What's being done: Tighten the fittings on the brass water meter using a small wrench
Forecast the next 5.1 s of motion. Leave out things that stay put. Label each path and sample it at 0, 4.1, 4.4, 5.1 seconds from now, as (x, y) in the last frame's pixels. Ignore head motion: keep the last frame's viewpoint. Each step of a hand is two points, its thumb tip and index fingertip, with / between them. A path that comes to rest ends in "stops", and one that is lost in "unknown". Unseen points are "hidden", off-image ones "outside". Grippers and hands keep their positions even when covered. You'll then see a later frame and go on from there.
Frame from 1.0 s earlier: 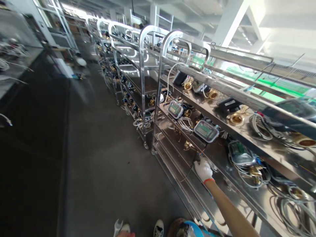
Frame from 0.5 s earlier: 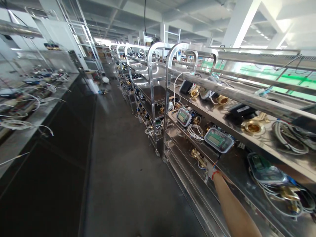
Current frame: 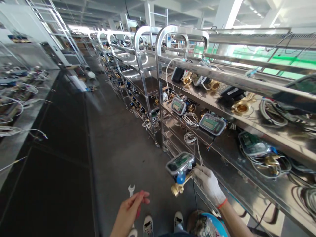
brass water meter with clear display cover and cables: (181, 170) hidden outside outside
small silver open-end wrench: (131, 193) hidden (104, 227) outside
right hand: (195, 170)/(195, 177) (148, 178)/(150, 176) (139, 195)/(136, 186) (146, 235)/(139, 233)

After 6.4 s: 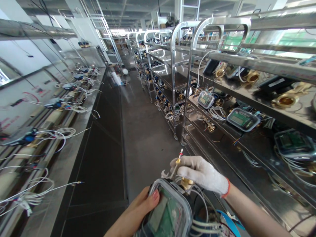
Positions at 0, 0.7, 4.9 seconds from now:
brass water meter with clear display cover and cables: (170, 209) (147, 178) (162, 171)
left hand: (159, 190)/(167, 190) (134, 163)/(144, 164) (145, 160)/(156, 157)
right hand: (180, 175)/(172, 173) (192, 184)/(183, 183) (181, 185)/(186, 186)

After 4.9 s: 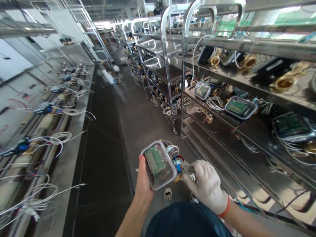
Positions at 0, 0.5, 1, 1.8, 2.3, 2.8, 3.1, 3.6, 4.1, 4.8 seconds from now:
brass water meter with clear display cover and cables: (163, 165) (168, 166) (165, 165) (162, 170) (156, 167) (151, 163) (153, 168) (158, 167) (152, 165) (164, 169)
small silver open-end wrench: hidden hidden hidden (195, 176) (191, 175) (180, 184) (185, 174) (183, 174) (184, 179) hidden
left hand: (145, 156)/(156, 152) (150, 157)/(161, 150) (149, 158)/(157, 151) (149, 157)/(156, 155) (139, 157)/(149, 154) (132, 156)/(145, 152) (139, 159)/(145, 157) (142, 159)/(153, 158) (138, 157)/(145, 153) (152, 162)/(159, 162)
right hand: (183, 176)/(188, 177) (165, 178)/(169, 171) (183, 175)/(179, 176) (208, 166)/(205, 171) (203, 179)/(195, 180) (188, 194)/(190, 202) (191, 179)/(193, 184) (185, 177)/(190, 186) (194, 183)/(197, 191) (184, 176)/(186, 189)

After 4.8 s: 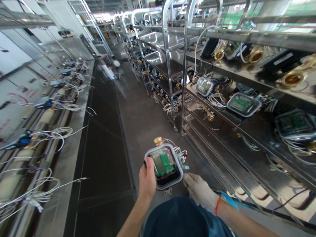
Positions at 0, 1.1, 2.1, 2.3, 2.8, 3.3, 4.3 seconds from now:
brass water meter with clear display cover and cables: (164, 166) (159, 168) (157, 163) (157, 168) (162, 173) (166, 168) (165, 172)
left hand: (152, 158)/(159, 158) (150, 155)/(156, 154) (142, 153)/(152, 150) (144, 154)/(151, 153) (150, 157)/(157, 160) (150, 159)/(160, 157) (151, 162)/(159, 161)
right hand: (184, 172)/(186, 185) (191, 184)/(193, 186) (188, 177)/(192, 188) (188, 182)/(192, 191) (189, 187)/(190, 190) (186, 175)/(189, 188) (185, 176)/(187, 187)

